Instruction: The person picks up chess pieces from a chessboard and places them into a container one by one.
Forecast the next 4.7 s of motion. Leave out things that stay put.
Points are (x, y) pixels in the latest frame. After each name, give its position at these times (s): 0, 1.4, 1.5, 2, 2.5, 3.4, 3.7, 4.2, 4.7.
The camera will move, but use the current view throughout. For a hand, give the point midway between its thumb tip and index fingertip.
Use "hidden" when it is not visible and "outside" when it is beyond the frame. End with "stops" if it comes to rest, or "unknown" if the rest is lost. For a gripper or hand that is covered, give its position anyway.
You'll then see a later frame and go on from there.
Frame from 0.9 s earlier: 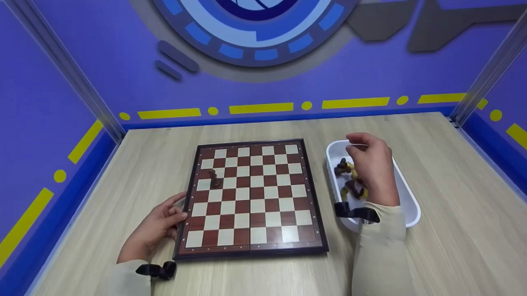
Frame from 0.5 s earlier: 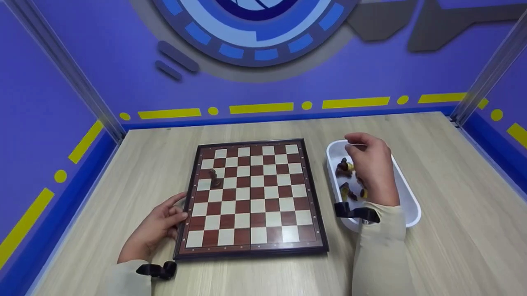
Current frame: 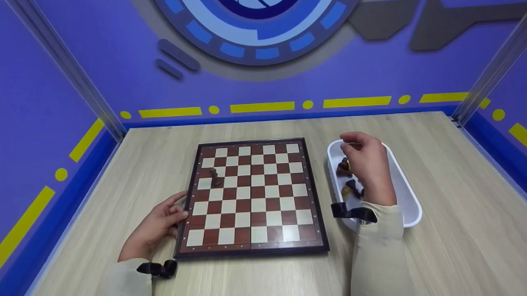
right hand: (345, 143) (282, 150) (278, 151) (264, 155) (248, 162) (218, 175) (215, 175) stops

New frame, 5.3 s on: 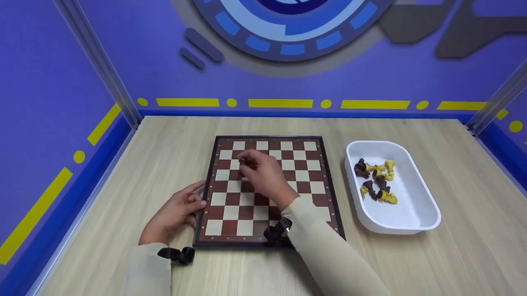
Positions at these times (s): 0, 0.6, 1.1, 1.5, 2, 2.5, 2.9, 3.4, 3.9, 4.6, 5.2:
dark brown chess piece: (242, 168) (255, 171) (267, 177) (281, 176) (294, 174) (317, 168) (340, 159) (360, 155) (367, 155) (377, 157) (376, 176)
right hand: (242, 165) (256, 168) (269, 173) (283, 173) (295, 171) (319, 165) (343, 156) (364, 151) (373, 150) (381, 153) (389, 156)

